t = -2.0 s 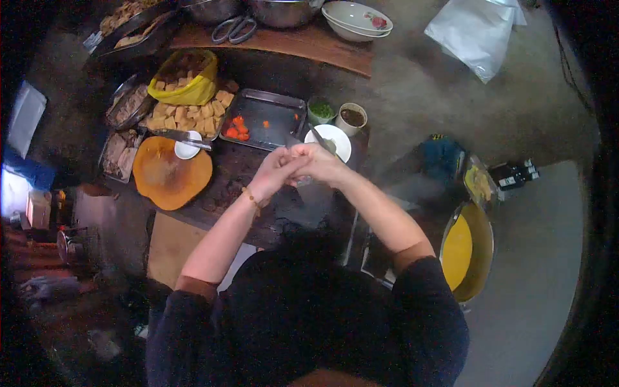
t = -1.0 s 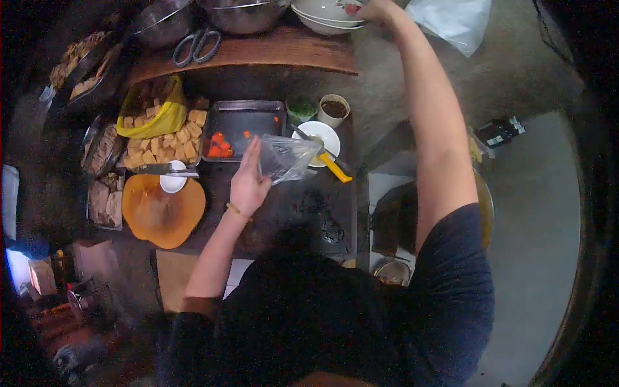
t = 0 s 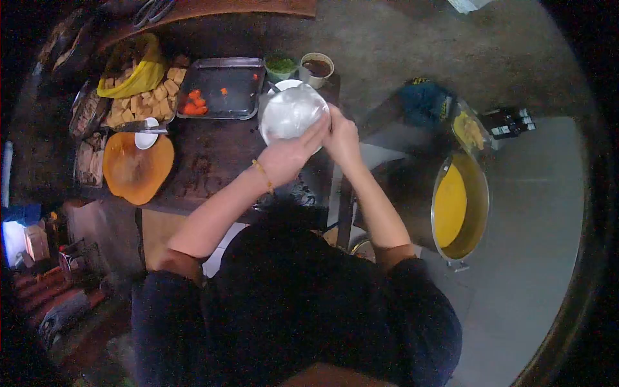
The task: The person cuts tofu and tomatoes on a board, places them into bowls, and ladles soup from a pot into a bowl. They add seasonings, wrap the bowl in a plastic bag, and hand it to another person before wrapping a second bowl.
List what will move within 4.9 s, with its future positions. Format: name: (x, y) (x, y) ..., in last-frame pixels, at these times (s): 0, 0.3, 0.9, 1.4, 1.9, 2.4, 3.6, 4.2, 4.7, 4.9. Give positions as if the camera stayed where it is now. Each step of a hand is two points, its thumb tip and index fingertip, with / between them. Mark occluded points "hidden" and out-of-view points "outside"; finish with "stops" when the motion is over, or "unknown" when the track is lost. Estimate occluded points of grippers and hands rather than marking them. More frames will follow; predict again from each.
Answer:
white bowl with rose pattern: (295, 118) (285, 112) (254, 102) (249, 83) (239, 75) (233, 81) (243, 107) (309, 122) (379, 139) (381, 146)
clear plastic bag: (294, 113) (287, 105) (254, 97) (257, 70) (235, 66) (240, 69) (240, 107) (302, 122) (377, 138) (384, 146)
left hand: (298, 153)/(325, 124) (269, 158)/(271, 139) (248, 115)/(246, 106) (237, 94)/(245, 86) (215, 76)/(237, 75) (205, 83)/(232, 78) (213, 104)/(235, 105) (279, 109)/(294, 112) (360, 126)/(364, 131) (380, 136)/(375, 134)
right hand: (326, 121)/(329, 100) (311, 117)/(311, 115) (263, 122)/(281, 94) (232, 108)/(235, 87) (217, 75)/(235, 50) (203, 110)/(221, 88) (227, 124)/(246, 108) (283, 126)/(305, 121) (445, 158)/(461, 153) (457, 157)/(467, 155)

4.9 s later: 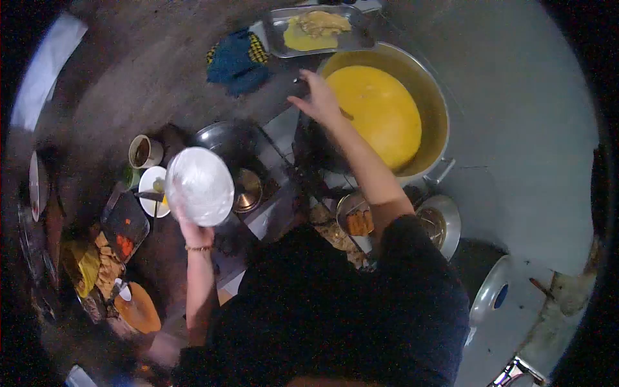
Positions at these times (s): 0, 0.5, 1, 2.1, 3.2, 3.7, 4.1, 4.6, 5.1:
white bowl with rose pattern: (200, 187) (202, 145) (208, 121) (257, 75) (359, 103) (370, 90) (332, 88) (365, 102) (376, 94)
clear plastic bag: (198, 187) (200, 146) (205, 125) (253, 77) (357, 102) (368, 91) (330, 88) (363, 102) (373, 94)
long metal ladle: (340, 110) (397, 93) (397, 105) (453, 161) (485, 172) (494, 162) (442, 156) (485, 167) (496, 194)
left hand: (176, 197)/(186, 184) (171, 158)/(184, 142) (185, 127)/(188, 118) (222, 70)/(242, 72) (347, 84)/(345, 99) (349, 74)/(357, 87) (312, 71)/(318, 78) (348, 81)/(349, 94) (356, 73)/(364, 85)
right hand: (294, 90)/(304, 73) (447, 66)/(439, 69) (435, 79)/(433, 81) (492, 258)/(497, 241) (558, 293)/(542, 294) (538, 328)/(528, 314) (517, 184)/(505, 195) (555, 305)/(539, 305) (540, 292)/(526, 289)

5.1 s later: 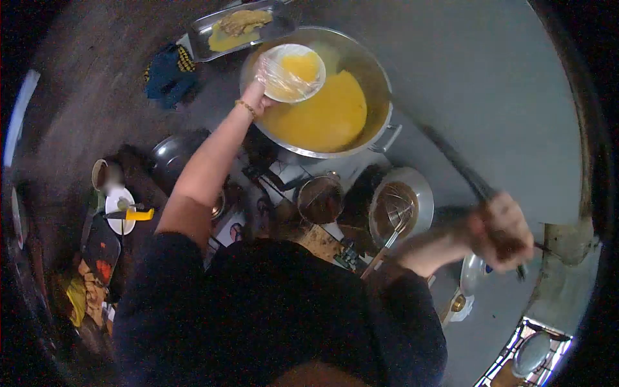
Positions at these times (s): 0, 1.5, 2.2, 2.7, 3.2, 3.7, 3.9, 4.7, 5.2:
white bowl with rose pattern: (291, 73) (218, 113) (125, 255) (109, 255) (106, 258) (106, 252) (104, 248) (99, 237) (105, 247)
clear plastic bag: (288, 74) (220, 113) (124, 256) (108, 256) (105, 259) (105, 254) (104, 249) (99, 238) (105, 248)
long metal ladle: (435, 140) (355, 109) (232, 109) stops
small metal spoon: hidden hidden hidden hidden (104, 185) (104, 182) (107, 178) (98, 196) (94, 207)
left hand: (263, 57)/(280, 67) (186, 110)/(206, 101) (107, 264)/(112, 252) (96, 267)/(102, 253) (93, 274)/(99, 258) (93, 268)/(97, 256) (91, 263)/(95, 252) (86, 255)/(96, 242) (92, 263)/(100, 252)
right hand: (521, 245)/(500, 243) (411, 126)/(411, 137) (100, 176)/(110, 165) (101, 182)/(103, 177) (103, 182)/(105, 178) (103, 176)/(105, 179) (108, 172)/(109, 172) (92, 211)/(88, 209) (96, 201)/(96, 201)

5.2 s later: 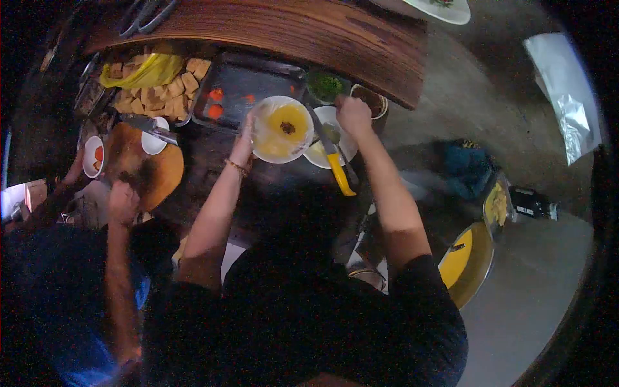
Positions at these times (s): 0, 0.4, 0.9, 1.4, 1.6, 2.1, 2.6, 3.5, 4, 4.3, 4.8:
white bowl with rose pattern: (280, 129) (272, 124) (279, 122) (288, 199) (290, 220) (283, 236) (272, 216) (272, 205) stops
clear plastic bag: (279, 130) (271, 125) (279, 122) (288, 194) (289, 212) (282, 228) (274, 213) (272, 209) (271, 215) (275, 209) (277, 194)
left hand: (248, 113)/(257, 112) (239, 109)/(251, 110) (244, 104)/(256, 105) (271, 166)/(287, 161) (255, 197)/(271, 190) (264, 216)/(279, 211) (244, 205)/(262, 198) (269, 223)/(270, 213) (254, 232)/(240, 215) (284, 213)/(276, 196) (268, 218)/(270, 216)
right hand: (344, 104)/(341, 101) (352, 102)/(349, 102) (350, 103)/(346, 97) (264, 150)/(258, 159) (263, 176)/(261, 183) (262, 202)/(262, 198) (295, 199)/(296, 191) (286, 216)/(280, 195) (263, 233)/(251, 224) (265, 219)/(256, 214) (282, 192)/(284, 197)

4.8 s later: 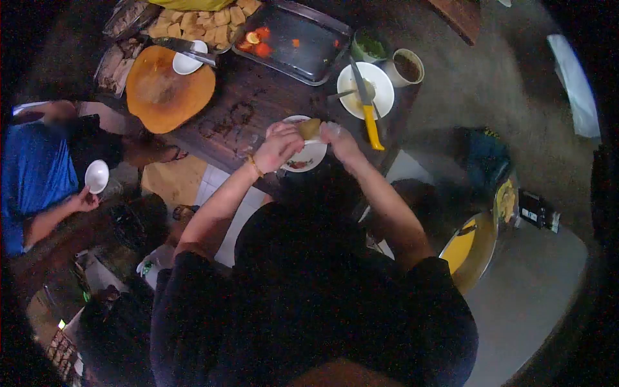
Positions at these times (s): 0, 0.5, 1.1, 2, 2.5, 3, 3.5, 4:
clear plastic bag: (309, 130) (300, 143) (292, 153) (263, 95) (269, 93) (273, 98) stops
left hand: (301, 145)/(302, 145) (298, 149)/(301, 146) (284, 136)/(299, 137) (235, 85)/(269, 90) (326, 105)/(326, 87) (472, 149)/(472, 135) (477, 157)/(474, 142) (455, 109)/(446, 104)
right hand: (321, 122)/(319, 130) (293, 117)/(306, 125) (315, 143)/(319, 145) (425, 103)/(429, 101) unknown

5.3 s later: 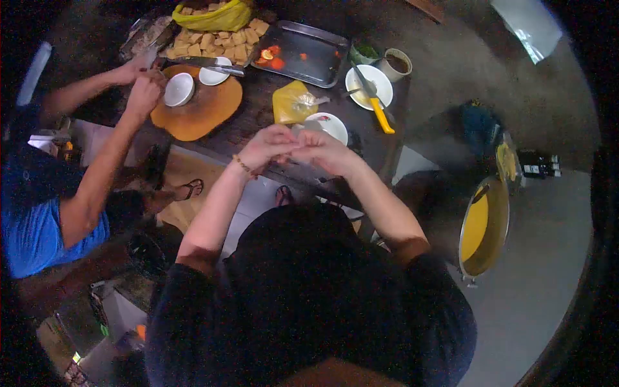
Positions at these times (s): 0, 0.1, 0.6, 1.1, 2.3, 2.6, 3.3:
white bowl with rose pattern: (325, 132) (325, 132) (323, 136) (354, 128) (322, 108) (313, 104) (307, 98)
clear plastic bag: (302, 153) (300, 135) (255, 121) (292, 110) (327, 84) (317, 82) (311, 87)
left hand: (293, 143)/(289, 138) (276, 142)/(274, 135) (236, 139)/(240, 112) (274, 127)/(269, 94) (318, 135)/(318, 132) (303, 114)/(306, 111) (298, 103)/(300, 95)
right hand: (297, 150)/(298, 143) (316, 135)/(322, 130) (336, 140)/(348, 136) (364, 141)/(367, 136) (339, 124)/(342, 117) (329, 125)/(330, 120) (314, 111)/(333, 85)

